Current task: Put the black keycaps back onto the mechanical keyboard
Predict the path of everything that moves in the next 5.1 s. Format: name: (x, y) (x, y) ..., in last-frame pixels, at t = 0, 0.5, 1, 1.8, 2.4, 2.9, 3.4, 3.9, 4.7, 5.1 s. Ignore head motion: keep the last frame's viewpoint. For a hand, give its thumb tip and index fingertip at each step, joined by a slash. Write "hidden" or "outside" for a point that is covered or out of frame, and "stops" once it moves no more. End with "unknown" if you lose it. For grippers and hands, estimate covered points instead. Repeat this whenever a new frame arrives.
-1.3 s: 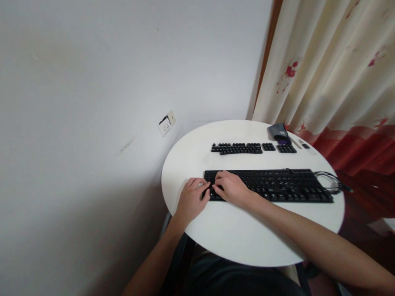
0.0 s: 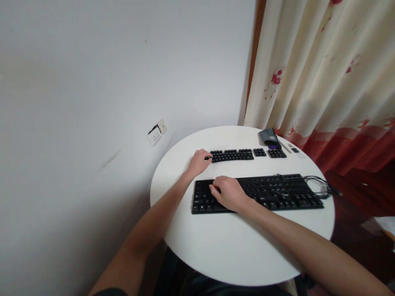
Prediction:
black keycap: (207, 158) (208, 161) (208, 165) (207, 168) (207, 169) (210, 170) (213, 171) (209, 194) stops
black keycap: hidden hidden hidden (216, 166) (215, 180) (214, 196) (214, 197) (214, 196) (214, 196) hidden
left hand: (210, 159)/(213, 157) (213, 166)/(215, 160) (210, 167)/(212, 167) (207, 171)/(209, 169) (209, 171)/(209, 170) (211, 171)/(211, 170) (214, 173)/(214, 171) (209, 194)/(210, 194) (211, 196)/(211, 199) (211, 194)/(209, 201)
right hand: (211, 187)/(215, 194) (213, 184)/(218, 192) (218, 177)/(220, 183) (217, 165)/(217, 168) (217, 181)/(215, 182) (215, 197)/(214, 198) (216, 197)/(214, 199) (217, 198)/(214, 201) stops

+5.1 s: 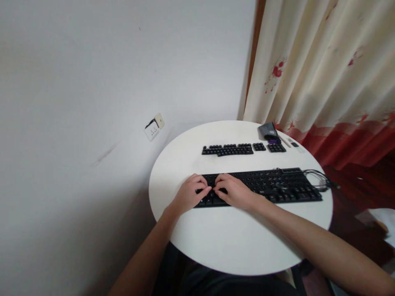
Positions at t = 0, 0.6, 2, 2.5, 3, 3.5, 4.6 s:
left hand: (210, 188)/(208, 194) (211, 188)/(207, 195) (211, 189)/(208, 195) (213, 191)/(212, 195) (212, 185)/(212, 190) (217, 151)/(219, 150) (217, 160)/(219, 160)
right hand: (217, 192)/(215, 195) (217, 193)/(216, 196) (217, 193)/(218, 196) (219, 192)/(219, 195) (218, 191)/(218, 194) (222, 181)/(221, 184) (225, 155)/(223, 155)

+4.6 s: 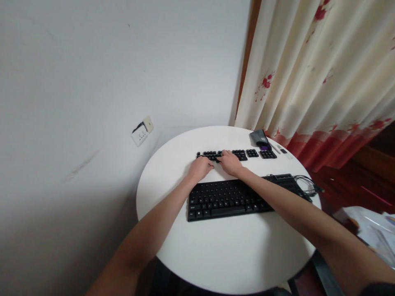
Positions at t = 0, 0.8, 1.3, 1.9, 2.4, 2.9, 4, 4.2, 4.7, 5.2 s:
black keycap: (212, 165) (214, 178) (220, 195) (218, 197) (219, 197) (220, 197) (219, 196) (218, 197) (219, 196) hidden
black keycap: (219, 160) (223, 177) (223, 195) (222, 197) (222, 197) (223, 196) (222, 196) (222, 197) (223, 196) hidden
left hand: (212, 167)/(214, 167) (213, 181)/(216, 180) (217, 200)/(220, 198) (217, 203)/(219, 198) (218, 202)/(220, 198) (218, 200)/(220, 199) (216, 199)/(217, 197) (216, 198)/(218, 197) (218, 196)/(218, 195) (224, 185)/(220, 185)
right hand: (220, 162)/(219, 161) (223, 179)/(222, 178) (225, 199)/(223, 198) (223, 200)/(222, 200) (223, 200)/(223, 198) (223, 196)/(223, 199) (224, 197)/(225, 199) (225, 198)/(226, 199) (224, 197)/(225, 198) (230, 181)/(232, 184)

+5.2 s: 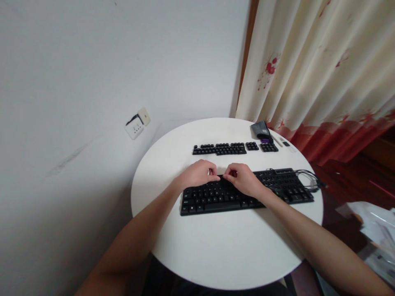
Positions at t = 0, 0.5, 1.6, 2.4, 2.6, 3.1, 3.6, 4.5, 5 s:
black keycap: hidden hidden hidden (216, 159) (215, 162) (220, 183) (223, 190) stops
black keycap: hidden hidden hidden (223, 154) (222, 155) (222, 161) (229, 182) (227, 191) (227, 189)
left hand: (219, 180)/(214, 180) (222, 179)/(217, 179) (217, 154)/(218, 153) (216, 161)/(218, 160) (215, 164)/(217, 164) (220, 184)/(222, 183) (223, 194)/(225, 191) (223, 194)/(226, 192) (224, 190)/(224, 191)
right hand: (225, 176)/(227, 179) (226, 173)/(227, 177) (234, 158)/(231, 155) (224, 156)/(222, 155) (223, 156)/(222, 156) (222, 162)/(222, 163) (230, 186)/(230, 185) (230, 194)/(229, 192) (229, 190)/(228, 192)

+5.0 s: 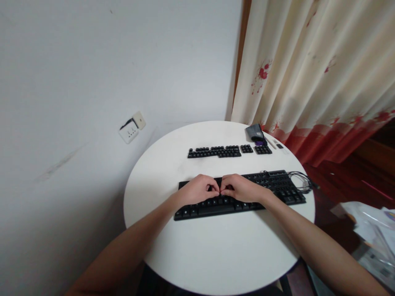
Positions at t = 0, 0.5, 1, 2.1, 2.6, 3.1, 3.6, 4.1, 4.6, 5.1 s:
black mechanical keyboard: (237, 193) (237, 193) (237, 193) (237, 193) (237, 194) (230, 193) (220, 194) stops
left hand: (218, 194)/(219, 195) (218, 194)/(217, 196) (218, 194)/(216, 196) (222, 194)/(225, 195) (225, 220)/(233, 181) (212, 217)/(222, 177) (206, 194)/(211, 168) (209, 179)/(213, 172) (214, 157)/(218, 157) (220, 159)/(221, 157)
right hand: (223, 193)/(223, 196) (223, 194)/(224, 195) (223, 193)/(224, 195) (228, 190)/(228, 193) (232, 174)/(231, 178) (231, 174)/(230, 178) (231, 175)/(230, 179) (230, 174)/(229, 177) (232, 158)/(231, 156) (227, 158)/(225, 157)

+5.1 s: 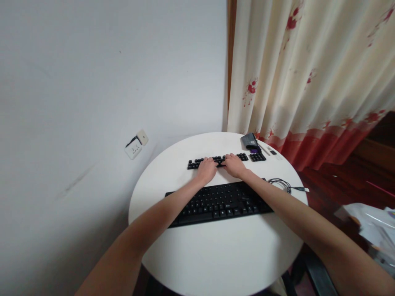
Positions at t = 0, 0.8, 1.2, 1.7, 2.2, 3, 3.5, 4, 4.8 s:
black keycap: hidden (211, 177) (206, 195) (209, 201) (209, 201) (208, 202) (208, 205) (210, 202) hidden
black keycap: (223, 164) (220, 173) (213, 195) (213, 199) (213, 201) (213, 201) (214, 204) (214, 201) hidden
left hand: (217, 168)/(219, 166) (212, 179)/(213, 178) (207, 196)/(207, 194) (209, 203)/(210, 200) (209, 204)/(210, 204) (208, 203)/(207, 208) (208, 206)/(205, 211) (210, 202)/(210, 206) (209, 197)/(211, 199)
right hand: (224, 167)/(222, 166) (220, 175)/(220, 175) (215, 197)/(214, 197) (215, 200)/(214, 201) (215, 202)/(213, 203) (222, 200)/(212, 206) (222, 202)/(217, 210) (221, 197)/(213, 204) (224, 186)/(217, 191)

